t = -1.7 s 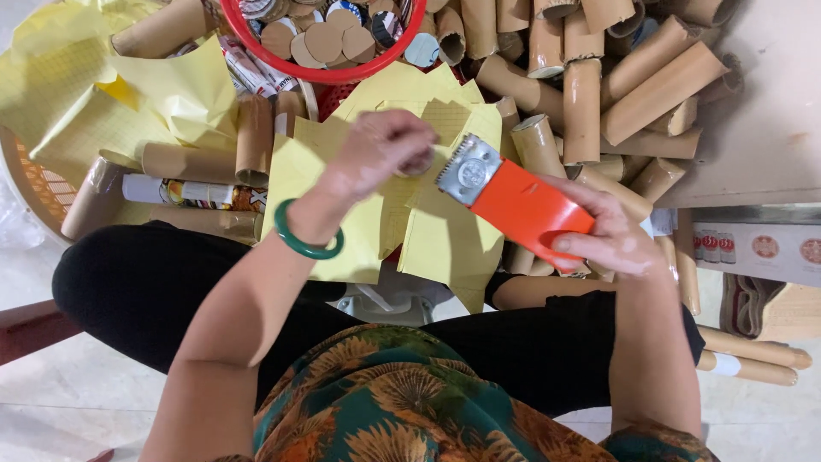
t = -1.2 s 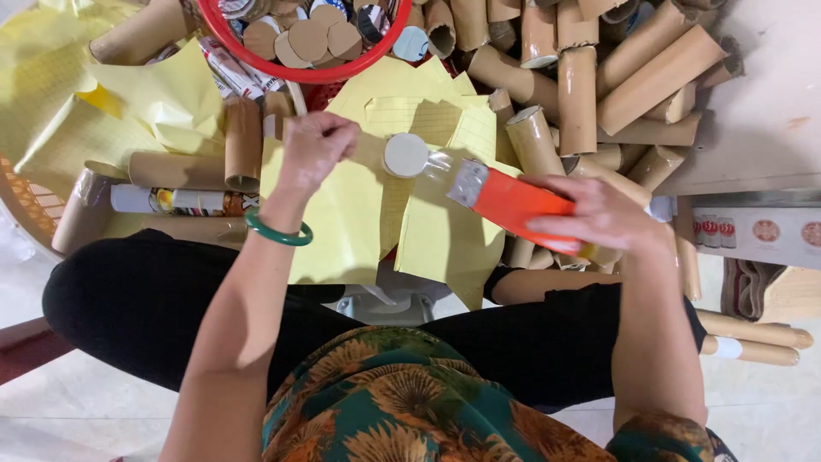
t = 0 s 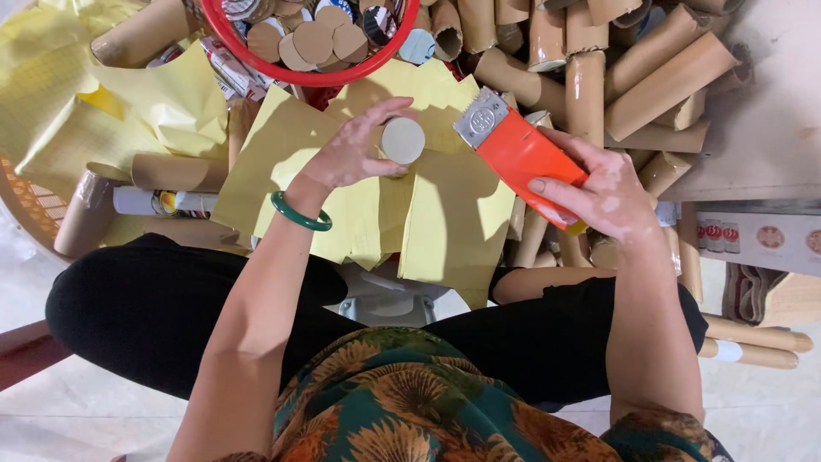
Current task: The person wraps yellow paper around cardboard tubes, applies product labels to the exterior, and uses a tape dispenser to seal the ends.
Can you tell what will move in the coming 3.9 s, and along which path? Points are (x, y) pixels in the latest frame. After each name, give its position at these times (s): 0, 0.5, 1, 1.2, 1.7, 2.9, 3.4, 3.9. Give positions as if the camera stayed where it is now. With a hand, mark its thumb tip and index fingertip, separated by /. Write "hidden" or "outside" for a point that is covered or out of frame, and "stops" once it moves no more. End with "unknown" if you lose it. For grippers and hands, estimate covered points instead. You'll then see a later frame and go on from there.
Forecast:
orange tape dispenser: (523, 159) (507, 171) (496, 185) (536, 198) (474, 188) (506, 160) (497, 156) (499, 154)
cardboard tube with barcode sticker: (402, 141) (399, 146) (399, 146) (399, 146) (401, 143) (384, 133) (400, 147) (366, 86)
left hand: (405, 177)/(407, 103) (399, 165)/(384, 85) (384, 106)/(395, 113) (320, 77)/(340, 99) (374, 118)/(374, 101) (368, 112)/(376, 104) (382, 147)/(401, 138) (382, 130)/(395, 118)
right hand: (533, 186)/(546, 132) (534, 207)/(529, 148) (528, 223)/(512, 154) (561, 222)/(544, 165) (475, 205)/(484, 168) (504, 188)/(526, 130) (501, 183)/(516, 129) (501, 180)/(520, 127)

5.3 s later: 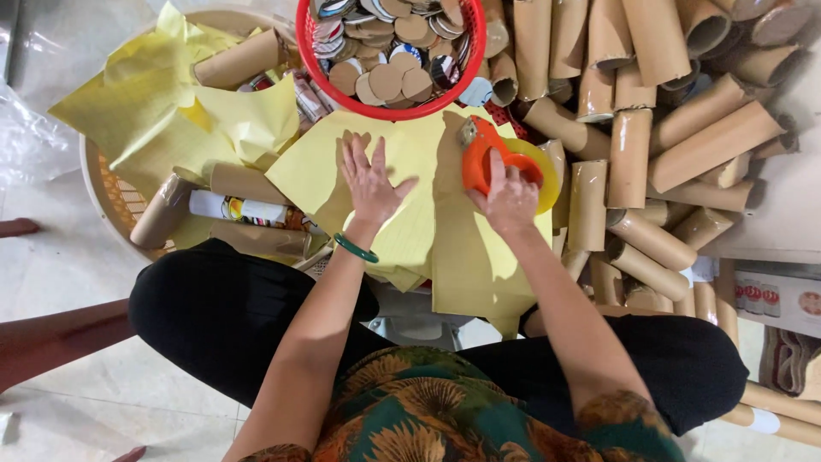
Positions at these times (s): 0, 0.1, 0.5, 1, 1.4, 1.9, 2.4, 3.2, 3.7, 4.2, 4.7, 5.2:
orange tape dispenser: (508, 167) (500, 167) (507, 148) (525, 139) (525, 139) (525, 139) (525, 139) (525, 139) (519, 131) (526, 129) (551, 158) (539, 201)
cardboard tube with white sticker: hidden hidden hidden (336, 152) (336, 152) (336, 152) (358, 151) (454, 150) stops
roll of red and white labels: hidden hidden hidden hidden (288, 87) (260, 68) (237, 109) (424, 165) stops
yellow backing paper sheet: (346, 177) (337, 179) (353, 172) (410, 175) (413, 182) stops
left hand: (413, 170)/(383, 136) (413, 202)/(370, 140) (388, 194)/(386, 186) (418, 183)/(417, 182) (321, 110)/(288, 92) (309, 94)/(305, 91) (300, 127)/(304, 123) (404, 172)/(388, 143) (353, 68)/(356, 65) (445, 120)/(446, 116) (445, 129)/(442, 126) (487, 128)/(484, 147)
right hand: (467, 195)/(493, 148) (458, 198)/(486, 152) (471, 178)/(497, 134) (465, 178)/(475, 144) (455, 185)/(458, 163) (360, 188)/(355, 166) (391, 153)/(376, 138) (476, 133)/(473, 138) (497, 150)/(516, 129) (485, 160)/(513, 116) (553, 191)/(579, 156) (567, 242)/(571, 196)

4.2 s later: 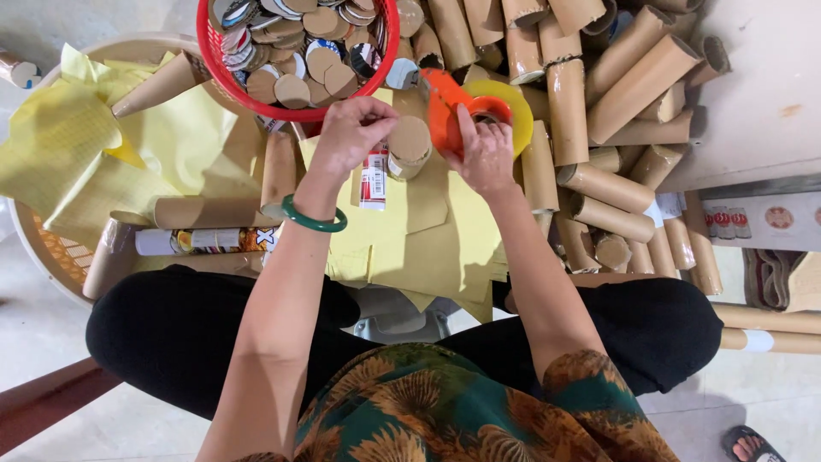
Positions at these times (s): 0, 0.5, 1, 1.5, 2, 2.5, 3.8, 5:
orange tape dispenser: (477, 115) (500, 143) (493, 188) (530, 207) (475, 193) (476, 181) (479, 196) (481, 181)
cardboard tube with white sticker: (407, 150) (407, 150) (407, 150) (407, 150) (401, 156) (399, 160) (404, 157) (390, 159)
round cardboard disc: (409, 136) (412, 148) (412, 148) (412, 148) (403, 149) (403, 156) (414, 147) (384, 125)
left hand: (391, 122)/(393, 118) (395, 130)/(392, 127) (430, 124)/(433, 143) (365, 119)/(364, 129) (389, 146)/(392, 129) (418, 173)/(413, 124) (396, 139)/(369, 120) (416, 152)/(383, 135)
right hand: (445, 152)/(463, 104) (509, 174)/(531, 134) (527, 225)/(527, 176) (560, 224)/(558, 185) (483, 208)/(494, 173) (479, 215)/(496, 164) (488, 212)/(496, 177) (487, 208)/(507, 161)

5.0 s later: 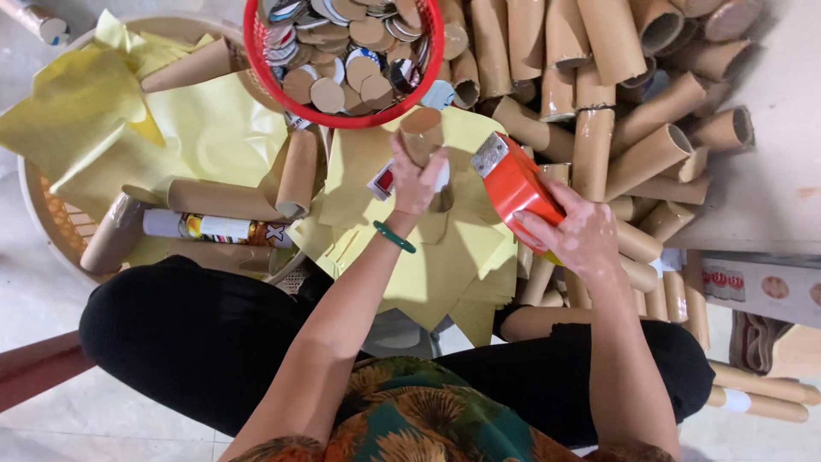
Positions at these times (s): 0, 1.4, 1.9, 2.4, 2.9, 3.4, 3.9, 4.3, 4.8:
orange tape dispenser: (517, 190) (514, 184) (524, 164) (519, 134) (526, 130) stops
cardboard tube with white sticker: (427, 157) hidden (105, 39) stops
roll of red and white labels: (385, 180) (385, 180) (385, 180) (425, 145) (460, 152) (431, 159) (453, 151) (408, 142) (382, 142)
plain cardboard tube: (296, 173) hidden (329, 147) (481, 171) stops
curled white label: hidden hidden hidden hidden hidden hidden hidden (494, 152) (445, 159)
yellow backing paper sheet: (391, 182) (391, 182) (391, 182) (391, 182) (391, 182) (391, 182) (391, 182) (391, 182) (421, 166)
left hand: (448, 154)/(416, 133) (278, 72)/(282, 47) (328, 165)/(307, 153) (411, 170)/(403, 138) (430, 179)/(422, 155) (405, 182)/(401, 165) (422, 194)/(398, 128) (395, 162)/(382, 139) (364, 152)/(350, 125)
right hand: (516, 218)/(541, 174) (512, 207)/(532, 166) (495, 202)/(523, 155) (485, 178)/(498, 129) (434, 165)/(439, 154) (494, 152)/(496, 146) (419, 163)/(435, 136) (465, 149)/(469, 128) (393, 207)/(395, 179)

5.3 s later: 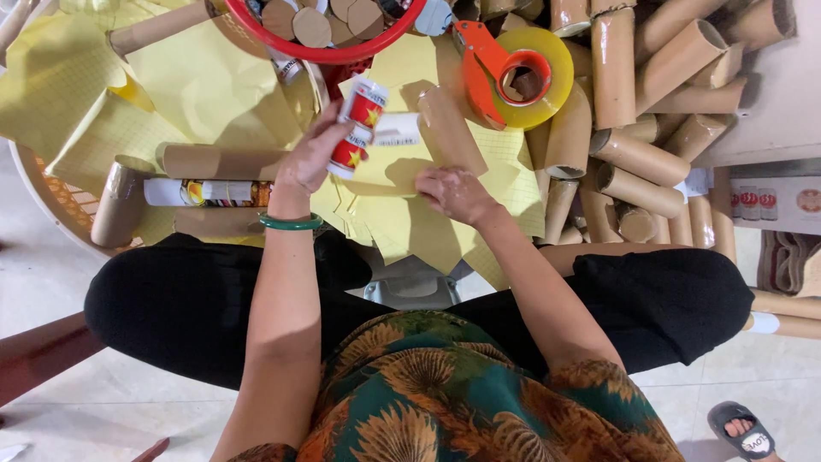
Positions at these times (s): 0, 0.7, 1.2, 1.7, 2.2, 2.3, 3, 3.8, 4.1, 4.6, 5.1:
roll of red and white labels: (357, 127) (424, 152) hidden hidden hidden hidden hidden hidden hidden hidden hidden
yellow backing paper sheet: (395, 141) (405, 157) (405, 159) (401, 153) (416, 90) (403, 93) (367, 101) (363, 58) (325, 52) (272, 44) (245, 35)
left hand: (353, 123)/(350, 99) (413, 180)/(409, 150) (399, 150)/(402, 131) (349, 109)/(353, 104) (442, 145)/(428, 114) (432, 143)/(423, 116) (385, 110)/(373, 85) outside outside/(299, 2) (280, 15)/(289, 18) (235, 10)/(247, 4)
right hand: (428, 198)/(428, 190) (456, 169)/(459, 162) (431, 188)/(418, 158) (446, 181)/(442, 148) (437, 152)/(434, 119) (426, 159)/(424, 122) (415, 148)/(474, 86) (375, 83)/(364, 52) (407, 87)/(379, 63) (350, 69)/(349, 68) (422, 138)/(431, 83)

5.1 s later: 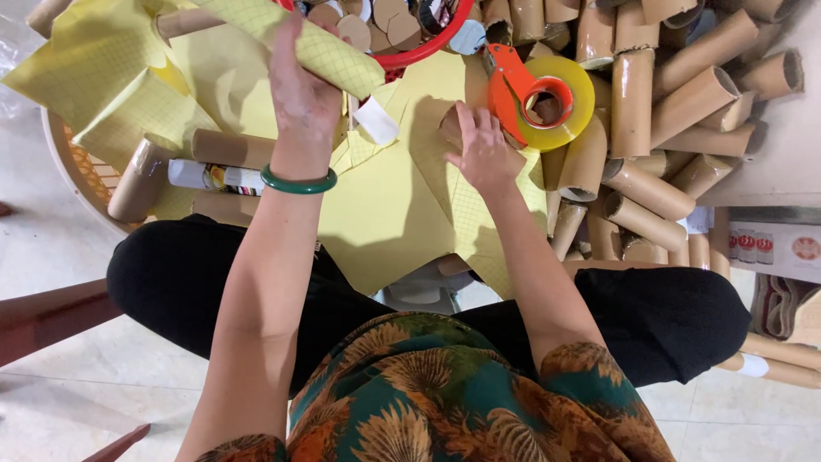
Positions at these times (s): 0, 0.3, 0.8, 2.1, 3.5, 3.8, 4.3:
plain cardboard tube: (477, 139) (466, 143) (461, 118) (458, 119) (458, 145) (458, 147) (490, 119)
yellow backing paper sheet: (301, 41) (316, 51) (317, 48) (464, 109) (455, 139) (455, 139) (491, 114)
left hand: (291, 17)/(301, 13) (338, 36)/(323, 34) (359, 40)/(334, 30) (473, 119)/(455, 94) (453, 146)/(461, 116) (447, 145)/(456, 123) (410, 127)/(396, 107)
right hand: (445, 154)/(461, 103) (452, 138)/(479, 97) (496, 112)/(465, 111) (538, 89)/(528, 74) (468, 134)/(474, 127) (462, 143)/(465, 132) (501, 110)/(498, 104)

